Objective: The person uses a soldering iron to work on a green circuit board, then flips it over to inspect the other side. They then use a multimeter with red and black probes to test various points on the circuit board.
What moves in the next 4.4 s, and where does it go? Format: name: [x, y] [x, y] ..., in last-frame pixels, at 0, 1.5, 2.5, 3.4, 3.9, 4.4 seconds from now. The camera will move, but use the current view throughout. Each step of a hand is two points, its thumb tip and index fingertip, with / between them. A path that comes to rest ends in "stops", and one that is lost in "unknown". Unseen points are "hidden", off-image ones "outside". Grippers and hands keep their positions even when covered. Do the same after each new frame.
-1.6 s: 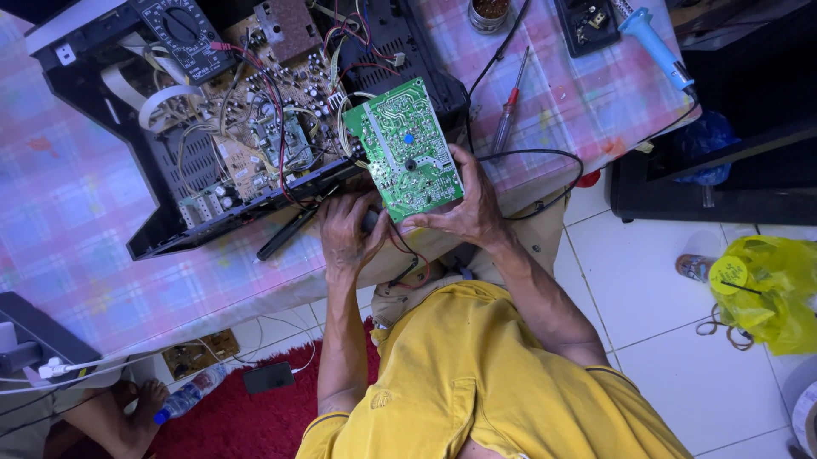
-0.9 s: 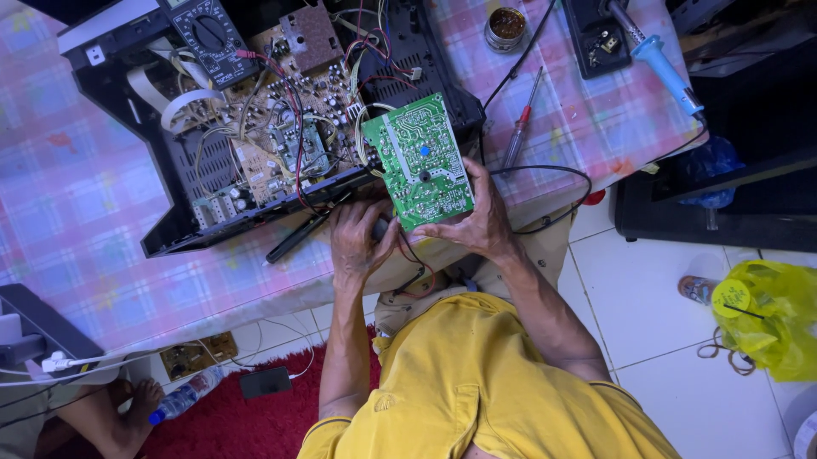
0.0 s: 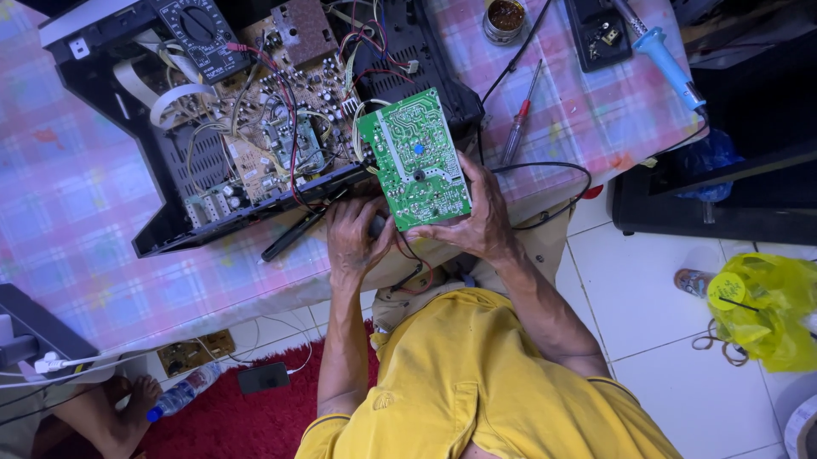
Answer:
left hand: [392, 215]/[385, 205] [391, 216]/[383, 204] [393, 218]/[385, 206] [409, 245]/[383, 208] [424, 232]/[374, 182] [426, 228]/[379, 185]
right hand: [414, 237]/[459, 156] [414, 239]/[457, 158] [411, 239]/[459, 156] [425, 235]/[460, 161] [450, 232]/[460, 170] [469, 212]/[459, 169]

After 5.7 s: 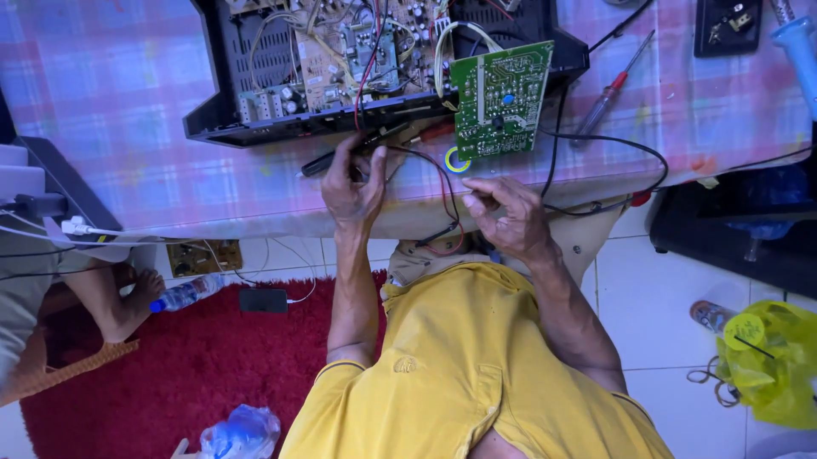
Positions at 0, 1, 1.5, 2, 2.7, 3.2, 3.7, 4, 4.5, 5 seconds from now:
red multimeter probe: [435, 130] [639, 206] [516, 189] [506, 161] [494, 131] [398, 212] [508, 154] [501, 158] [501, 168] [501, 168]
black multimeter probe: hidden [662, 225] hidden hidden [568, 196] [568, 188] [578, 207] [574, 200] [587, 202] [587, 205]
left hand: [382, 150]/[365, 137] [391, 150]/[403, 157] [438, 182]/[440, 163] [497, 256]/[487, 237] [470, 168]/[479, 146] [374, 284]/[404, 250] [497, 177]/[500, 157] [490, 178]/[497, 156] [491, 179]/[501, 166] [494, 179]/[503, 168]
right hand: [464, 196]/[463, 182] [646, 206]/[646, 194] [471, 295]/[447, 258] [459, 304]/[420, 267] [606, 187]/[559, 138] [561, 168]/[567, 143] [562, 177]/[566, 159] [547, 174]/[554, 161] [555, 173]/[550, 170] [556, 177]/[549, 174]

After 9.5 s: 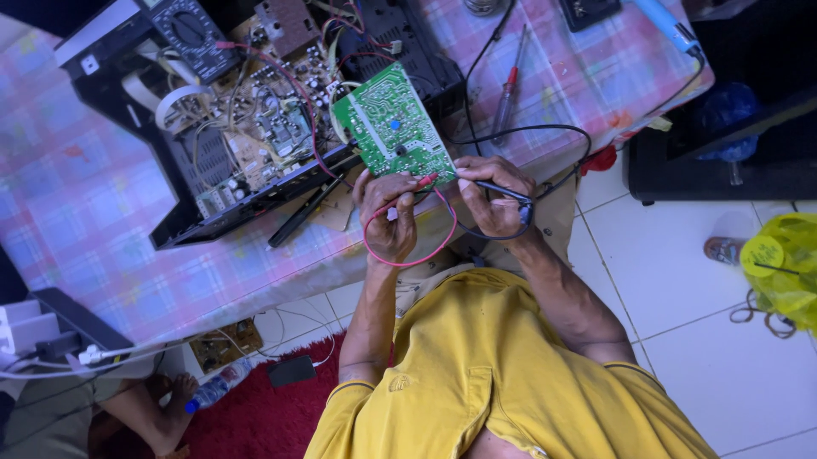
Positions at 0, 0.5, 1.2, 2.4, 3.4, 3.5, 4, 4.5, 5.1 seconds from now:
left hand: [410, 197]/[415, 189] [409, 196]/[415, 187] [430, 193]/[419, 191] stops

